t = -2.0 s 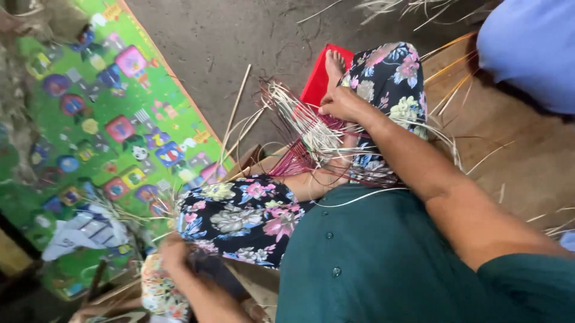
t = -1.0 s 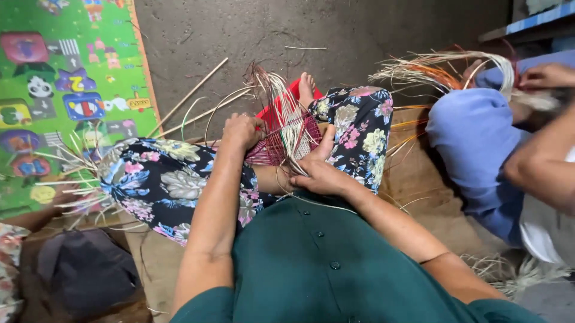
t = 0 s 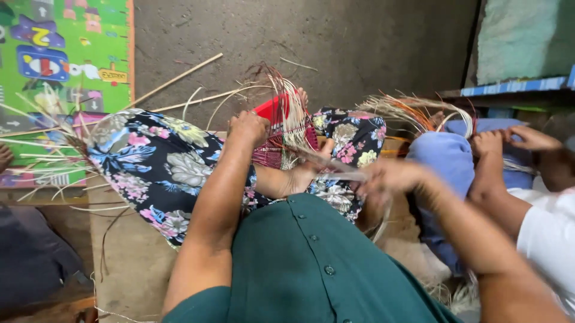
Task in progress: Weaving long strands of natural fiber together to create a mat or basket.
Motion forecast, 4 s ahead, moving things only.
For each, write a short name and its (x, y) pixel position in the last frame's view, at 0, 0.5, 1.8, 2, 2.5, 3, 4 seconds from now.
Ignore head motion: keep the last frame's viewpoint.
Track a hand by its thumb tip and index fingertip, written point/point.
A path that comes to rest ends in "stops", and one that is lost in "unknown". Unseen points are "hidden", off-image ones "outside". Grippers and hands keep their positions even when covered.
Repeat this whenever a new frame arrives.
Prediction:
left hand: (265, 129)/(267, 130) (252, 133)/(256, 130) (252, 132)/(254, 128) (255, 134)/(257, 132) (255, 135)/(256, 132) (255, 136)/(255, 130) (249, 134)/(255, 128)
right hand: (360, 190)/(355, 187) (332, 50)/(332, 39) (285, 161)/(282, 161) (302, 178)/(294, 182) (358, 228)/(361, 223) (369, 266)/(366, 274) (291, 132)/(290, 126)

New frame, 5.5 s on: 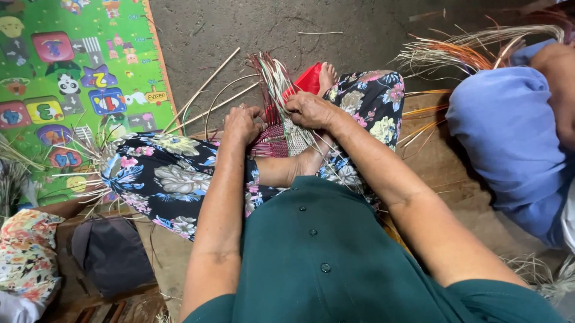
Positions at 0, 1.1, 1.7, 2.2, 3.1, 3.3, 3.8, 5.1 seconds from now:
right hand: (294, 117)/(295, 116) (288, 121)/(295, 120) (288, 120)/(294, 120) (283, 125)/(291, 122) (289, 118)/(287, 115) (291, 116)/(287, 115) (288, 121)/(287, 118) (287, 124)/(286, 121)

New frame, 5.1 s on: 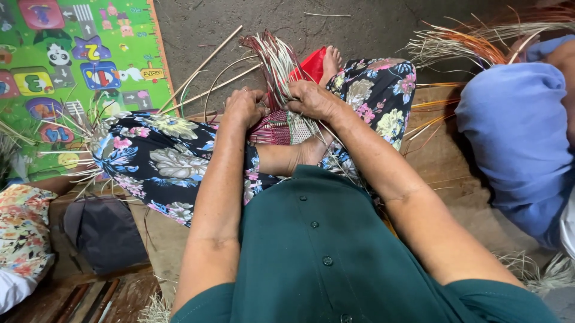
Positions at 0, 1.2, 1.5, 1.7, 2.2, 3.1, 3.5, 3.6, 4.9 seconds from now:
right hand: (289, 109)/(289, 106) (281, 106)/(288, 104) (280, 111)/(286, 107) (277, 113)/(284, 108) (278, 108)/(284, 105) (278, 105)/(285, 106) (277, 111)/(282, 106) (277, 112)/(283, 106) (277, 102)/(283, 100)

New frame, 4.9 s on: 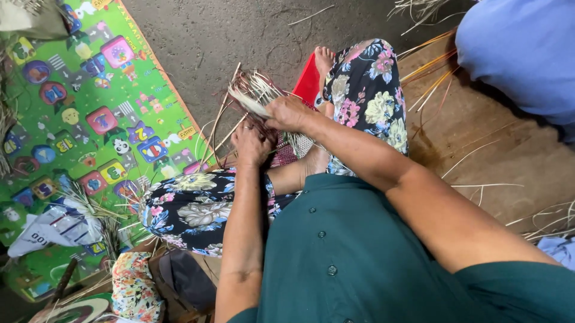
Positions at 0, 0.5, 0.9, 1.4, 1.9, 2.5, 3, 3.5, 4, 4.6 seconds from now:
right hand: (269, 125)/(275, 120) (274, 132)/(279, 126) (273, 132)/(278, 123) (277, 138)/(281, 128) (275, 132)/(282, 125) (272, 123)/(279, 118) (276, 130)/(284, 121) (277, 134)/(285, 124) (273, 123)/(280, 117) (278, 131)/(284, 121)

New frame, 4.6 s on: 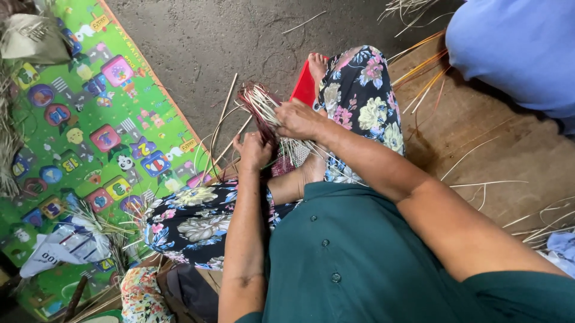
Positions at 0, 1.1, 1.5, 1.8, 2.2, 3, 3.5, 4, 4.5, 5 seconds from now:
right hand: (278, 137)/(283, 126) (277, 135)/(285, 126) (278, 131)/(284, 123) (278, 129)/(286, 123) (279, 137)/(287, 128) (282, 134)/(288, 121) (276, 124)/(283, 118) (284, 129)/(288, 125) (277, 121)/(283, 121) (282, 123)/(288, 121)

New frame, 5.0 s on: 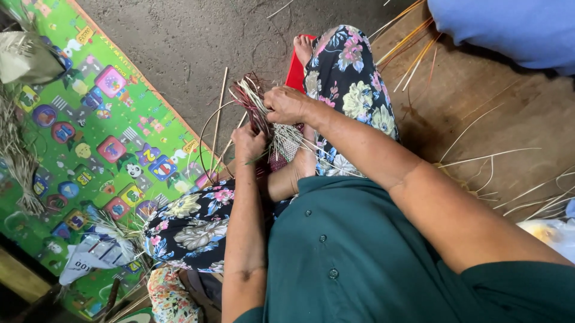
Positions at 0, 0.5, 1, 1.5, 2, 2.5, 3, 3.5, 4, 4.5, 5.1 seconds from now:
left hand: (265, 129)/(261, 135) (260, 132)/(262, 133) (265, 129)/(265, 134) (265, 130)/(263, 130) (269, 129)/(264, 125) (273, 119)/(271, 119) (273, 116)/(271, 108) (277, 123)/(272, 122) (267, 125)/(271, 120) (265, 125)/(271, 121) (273, 122)/(269, 127)
right hand: (270, 117)/(276, 114) (267, 120)/(273, 115) (274, 128)/(276, 121) (275, 121)/(275, 114) (278, 129)/(279, 122) (271, 118)/(275, 110) (274, 123)/(274, 114) (274, 108)/(276, 101) (278, 111)/(279, 108) (277, 114)/(276, 109) (271, 108)/(271, 105)

